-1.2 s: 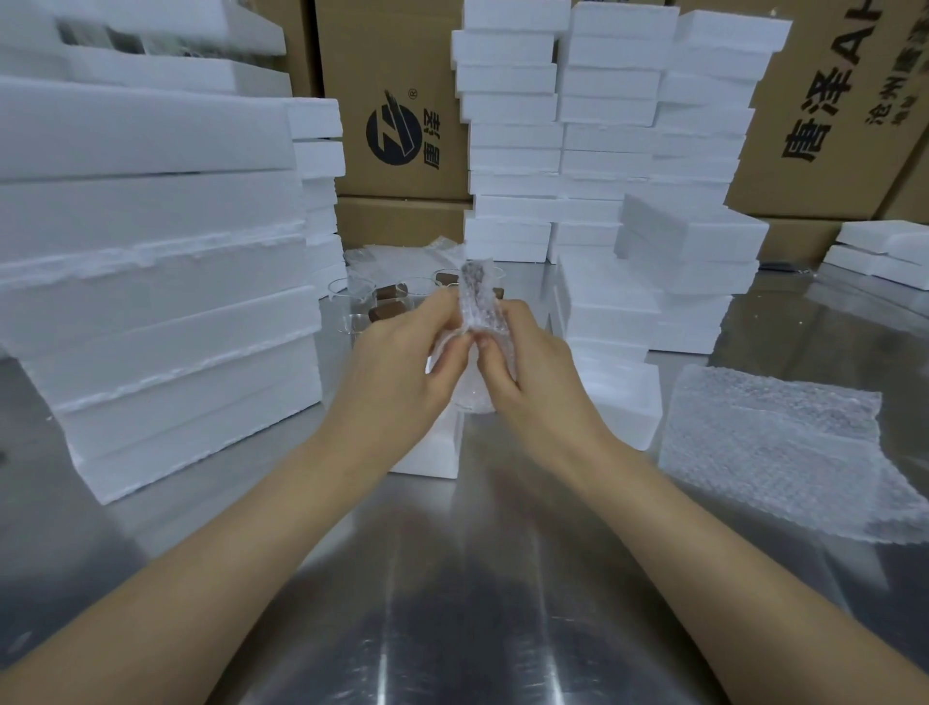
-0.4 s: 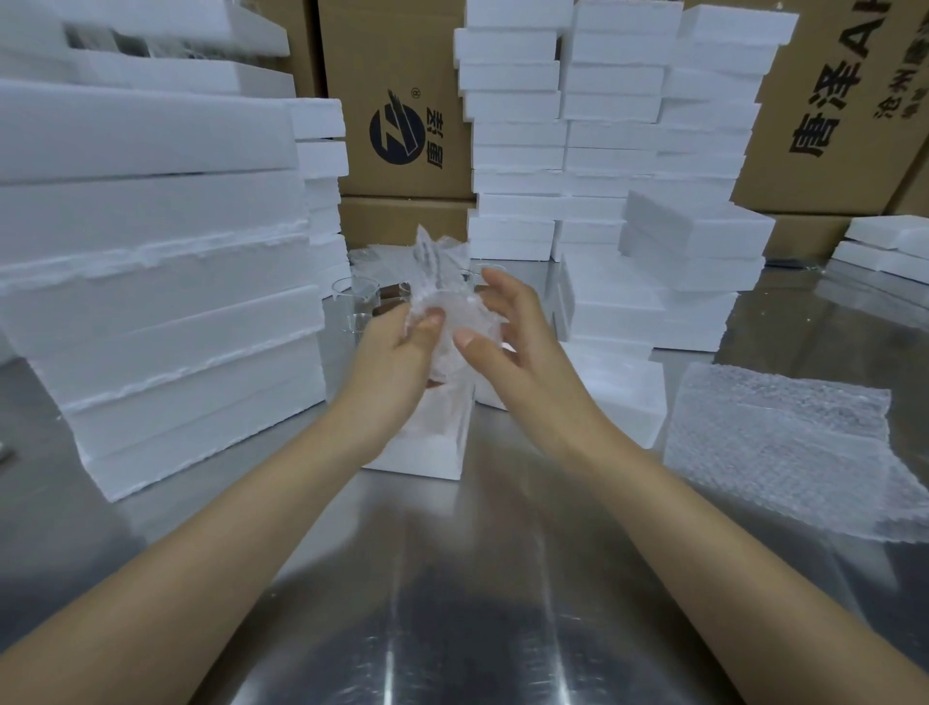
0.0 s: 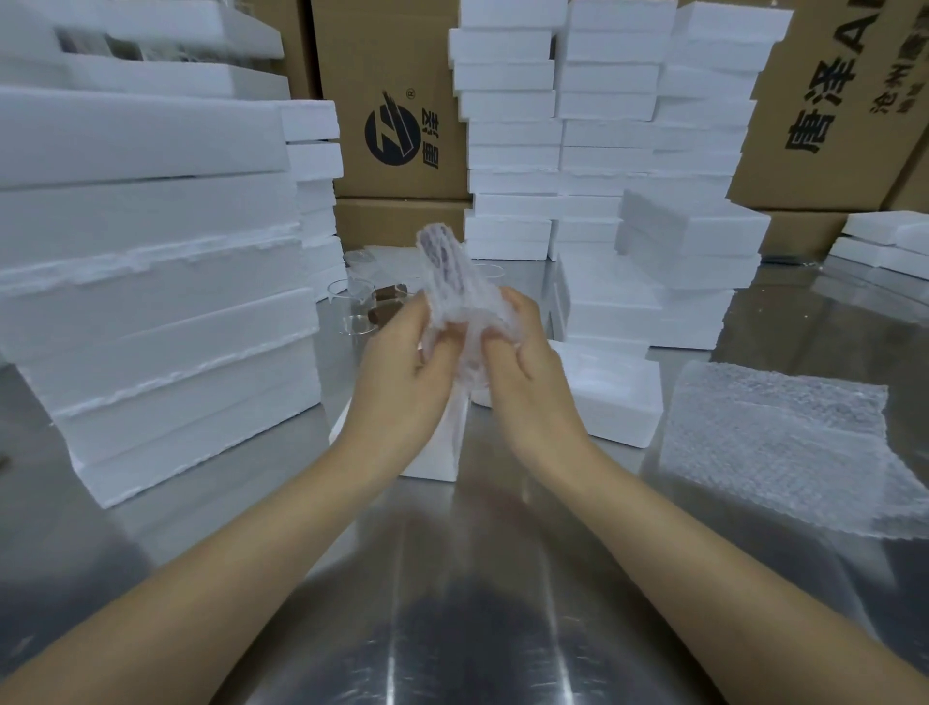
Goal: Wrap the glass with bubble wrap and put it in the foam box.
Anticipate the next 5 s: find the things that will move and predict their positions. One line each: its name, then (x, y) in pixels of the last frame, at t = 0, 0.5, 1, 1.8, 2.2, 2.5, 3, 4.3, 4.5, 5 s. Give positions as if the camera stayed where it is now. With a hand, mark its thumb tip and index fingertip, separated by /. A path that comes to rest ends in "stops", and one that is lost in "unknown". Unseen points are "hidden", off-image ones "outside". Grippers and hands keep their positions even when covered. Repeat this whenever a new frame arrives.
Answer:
bubble-wrapped glass cup: (467, 313) (491, 328) (481, 326) (482, 355) (452, 356) (417, 317) (426, 337) (488, 317) (489, 315) (442, 335)
left hand: (462, 319)/(480, 299) (492, 357)/(481, 246) (502, 332)/(451, 264) (461, 331)/(464, 272) (412, 324)/(445, 290) (394, 296)/(416, 294) (423, 302)/(425, 286) (452, 309)/(449, 299) (433, 301)/(450, 313) (406, 318)/(409, 327)
right hand: (485, 330)/(475, 285) (499, 336)/(505, 237) (521, 299)/(488, 268) (479, 324)/(474, 281) (451, 334)/(457, 270) (518, 385)/(466, 361) (463, 380)/(452, 295) (473, 316)/(508, 277) (466, 322)/(507, 274) (500, 376)/(467, 364)

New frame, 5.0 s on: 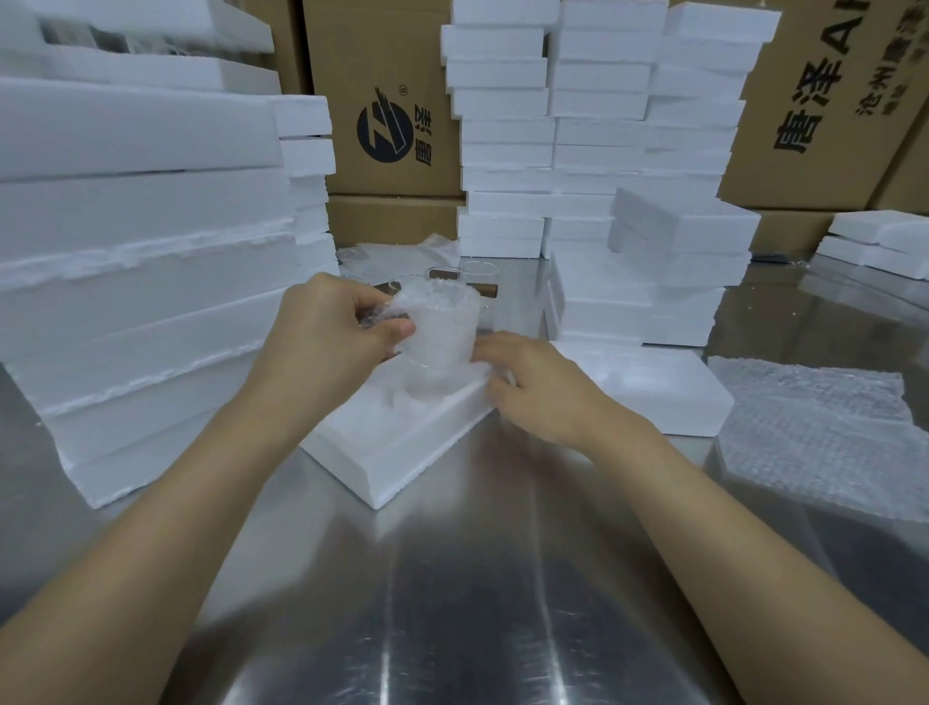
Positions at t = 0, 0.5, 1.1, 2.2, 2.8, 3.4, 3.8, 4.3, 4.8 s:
bubble-wrapped glass cup: (437, 331) (434, 360) (447, 354) (438, 359) (438, 359) hidden hidden hidden hidden
white foam box base: (402, 427) (407, 412) (411, 412) (419, 402) (486, 413) (486, 413) (486, 413) (477, 412) (471, 404)
white foam box lid: (639, 387) (639, 387) (639, 387) (585, 216) (505, 312) (505, 348) (475, 340) (473, 346) (467, 343)
left hand: (402, 315)/(405, 324) (406, 374)/(371, 384) (471, 357)/(422, 381) (370, 347)/(337, 354) (423, 340)/(440, 310) (425, 293)/(452, 336) (401, 299)/(392, 341) (400, 311)/(389, 324) (399, 333)/(414, 336)
right hand: (495, 373)/(462, 361) (484, 390)/(471, 388) (480, 388)/(470, 382) (652, 256)/(675, 176) (583, 301)/(580, 306) (571, 317)/(579, 341) (545, 314)/(531, 323) (553, 322)/(537, 289) (556, 313)/(537, 290)

